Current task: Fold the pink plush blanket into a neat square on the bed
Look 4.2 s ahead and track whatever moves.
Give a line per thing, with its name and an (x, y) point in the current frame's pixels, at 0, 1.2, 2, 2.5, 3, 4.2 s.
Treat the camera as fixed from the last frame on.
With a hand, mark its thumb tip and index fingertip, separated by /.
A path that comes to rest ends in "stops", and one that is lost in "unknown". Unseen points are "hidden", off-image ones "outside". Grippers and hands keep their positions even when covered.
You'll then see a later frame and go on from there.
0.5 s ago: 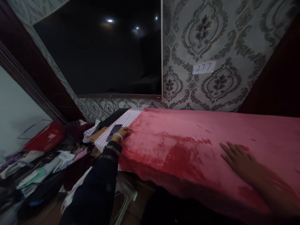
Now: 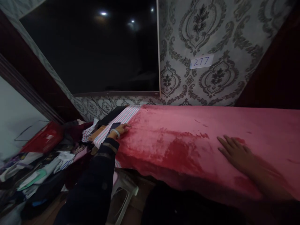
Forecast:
pink plush blanket: (213, 144) (230, 152) (230, 153) (248, 116) (217, 113) (198, 149)
left hand: (129, 130)/(130, 128) (118, 98)/(119, 97) (126, 100)/(123, 102) (114, 56)/(115, 64) (101, 60)/(100, 64) unknown
right hand: (220, 147)/(216, 138) (191, 144)/(192, 129) (237, 120)/(230, 120) outside (262, 49)/(255, 49) (196, 117)/(194, 112)

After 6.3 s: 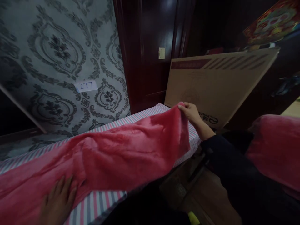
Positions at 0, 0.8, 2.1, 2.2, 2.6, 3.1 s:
pink plush blanket: (103, 159) (83, 172) (92, 164) (90, 165) (82, 154) (75, 165)
left hand: (73, 187)/(72, 176) (125, 161)/(126, 154) (126, 148)/(128, 147) (127, 147)/(128, 147) (126, 120)/(124, 120) (114, 128)/(115, 126)
right hand: (177, 105)/(178, 109) (138, 164)/(137, 163) (169, 142)/(166, 144) (169, 141)/(166, 143) (173, 131)/(171, 132) (164, 163)/(160, 165)

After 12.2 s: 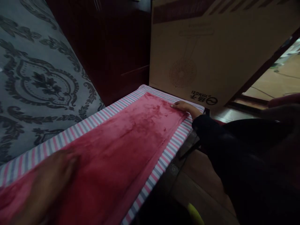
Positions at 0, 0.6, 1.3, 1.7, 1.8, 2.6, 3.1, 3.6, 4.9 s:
pink plush blanket: (98, 166) (66, 198) (67, 197) (70, 193) (68, 196) (75, 181) (81, 174) hidden (114, 154)
left hand: (75, 161)/(77, 158) (125, 195)/(135, 180) (129, 190)/(139, 178) (135, 189)/(139, 178) (136, 183)/(140, 168) (153, 158)/(154, 143) (152, 162)/(155, 145) (153, 164)/(154, 146) (94, 129)/(92, 132)
right hand: (170, 107)/(173, 109) (180, 105)/(178, 106) (181, 108)/(180, 109) (179, 109)/(180, 109) (178, 110)/(180, 110) (161, 115)/(160, 109) (157, 102)/(157, 100) unknown

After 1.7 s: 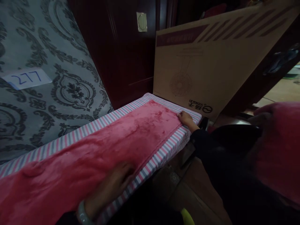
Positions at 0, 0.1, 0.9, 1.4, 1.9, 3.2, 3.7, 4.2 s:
pink plush blanket: (84, 169) (84, 168) (88, 161) (93, 157) hidden (118, 150) (123, 140) (125, 139)
left hand: (131, 173)/(135, 167) (132, 168)/(136, 159) (149, 154)/(151, 142) (148, 157)/(151, 143) (150, 161)/(152, 144) (104, 127)/(102, 129) (111, 119)/(110, 121) (112, 118)/(111, 121)
right hand: (177, 115)/(179, 115) (177, 115)/(179, 116) (161, 119)/(161, 114) (158, 108)/(158, 106) unknown

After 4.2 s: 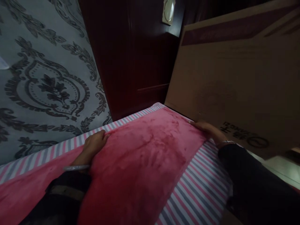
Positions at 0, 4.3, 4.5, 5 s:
pink plush blanket: (122, 175) outside (92, 216) outside
right hand: (188, 122)/(192, 126) (167, 214)/(172, 187) (167, 217)/(171, 184) (168, 219)/(170, 188)

